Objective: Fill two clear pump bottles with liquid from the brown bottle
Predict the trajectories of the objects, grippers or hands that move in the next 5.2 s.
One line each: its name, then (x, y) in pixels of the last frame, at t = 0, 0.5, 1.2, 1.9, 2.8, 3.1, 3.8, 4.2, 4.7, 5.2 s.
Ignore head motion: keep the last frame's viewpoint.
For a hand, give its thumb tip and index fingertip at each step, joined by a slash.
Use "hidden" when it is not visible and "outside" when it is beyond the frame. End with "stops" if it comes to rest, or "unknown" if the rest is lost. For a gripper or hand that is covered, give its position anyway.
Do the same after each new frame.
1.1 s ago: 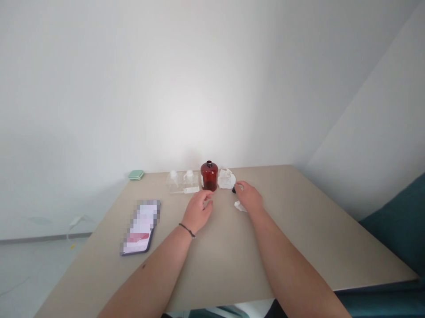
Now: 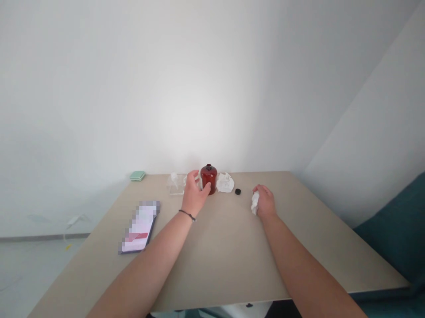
brown bottle: (209, 180) (209, 181) (206, 203) (208, 235) (199, 231) (199, 236) (205, 245) (205, 214) (205, 211) (210, 226)
black bottle cap: (238, 192) (238, 192) (238, 192) (238, 192) (238, 192) (238, 192) (238, 192) (238, 192) (238, 190) (226, 194)
white wiping tissue: (255, 202) (254, 205) (254, 198) (214, 202) (205, 200) (205, 207) (206, 201) (239, 203) (258, 205) (258, 205)
left hand: (208, 184)/(199, 172) (216, 181)/(200, 162) (208, 197)/(201, 181) (214, 219)/(222, 211) (193, 213)/(210, 213) (197, 218)/(216, 210) (206, 224)/(222, 221) (200, 204)/(208, 200) (203, 204)/(207, 194) (209, 213)/(218, 207)
right hand: (256, 187)/(254, 192) (252, 188)/(248, 192) (252, 191)/(253, 185) (227, 207)/(225, 209) (227, 216)/(222, 221) (225, 211)/(228, 206) (240, 196)/(243, 193) (247, 190)/(247, 194) (235, 189)/(234, 189) (228, 195)/(224, 187)

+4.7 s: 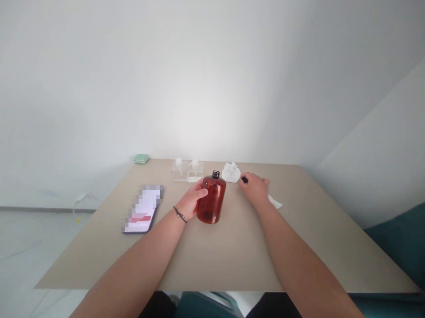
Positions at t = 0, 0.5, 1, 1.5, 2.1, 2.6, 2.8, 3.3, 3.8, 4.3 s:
brown bottle: (211, 200) (215, 215) (214, 216) (217, 220) (218, 224) (218, 226) (217, 228) (217, 227) (208, 190) (207, 187)
black bottle cap: (245, 180) (235, 184) (231, 189) (237, 197) (240, 202) (238, 205) (237, 206) (237, 205) (206, 165) (203, 164)
white wiping tissue: (275, 202) (275, 202) (275, 202) (275, 202) (275, 202) (275, 202) (275, 202) (275, 202) (256, 190) (216, 189)
left hand: (210, 192)/(214, 182) (216, 202)/(224, 197) (217, 202)/(224, 197) (223, 211)/(230, 203) (225, 213)/(233, 206) (226, 215)/(232, 210) (226, 215)/(232, 212) (225, 213)/(232, 210) (200, 178)/(206, 181) (201, 177)/(206, 174)
right hand: (242, 180)/(241, 180) (237, 185)/(232, 177) (232, 190)/(226, 186) (238, 195)/(234, 195) (246, 191)/(240, 202) (234, 195)/(242, 206) (235, 195)/(243, 209) (234, 191)/(243, 208) (253, 192)/(255, 188) (219, 192)/(212, 184)

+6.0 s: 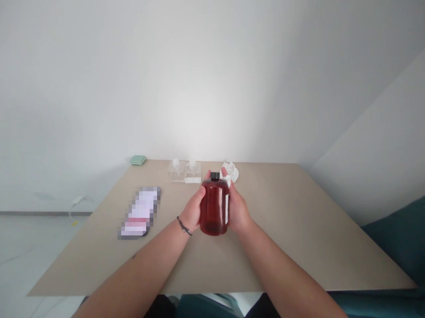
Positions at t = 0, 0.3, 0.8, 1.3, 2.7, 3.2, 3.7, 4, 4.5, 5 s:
brown bottle: (214, 207) (214, 204) (204, 198) (208, 192) (209, 159) (212, 168) stops
black bottle cap: (215, 176) (213, 177) (193, 171) (197, 178) (211, 141) (211, 155) stops
white wiping tissue: (227, 180) (224, 181) (216, 189) hidden (243, 193) stops
left hand: (205, 186)/(214, 177) (208, 184)/(210, 176) (194, 182)/(193, 173) (214, 195)/(189, 172) (218, 155)/(211, 138) (216, 168)/(213, 150) (217, 168)/(212, 149) (218, 169)/(211, 143) (170, 220)/(165, 199) (145, 232)/(133, 213)
right hand: (229, 178)/(222, 169) (226, 181)/(223, 170) (213, 185)/(204, 180) (223, 185)/(206, 184) (242, 178)/(240, 176) (241, 178)/(239, 177) (241, 177)/(239, 177) stops

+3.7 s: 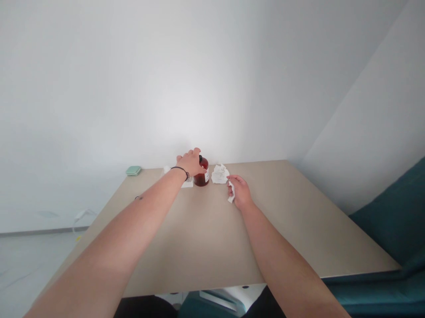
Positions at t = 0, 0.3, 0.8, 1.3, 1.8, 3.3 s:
left hand: (205, 171)/(200, 154) (206, 172)/(198, 148) (162, 224)/(156, 204) (139, 238)/(128, 221) stops

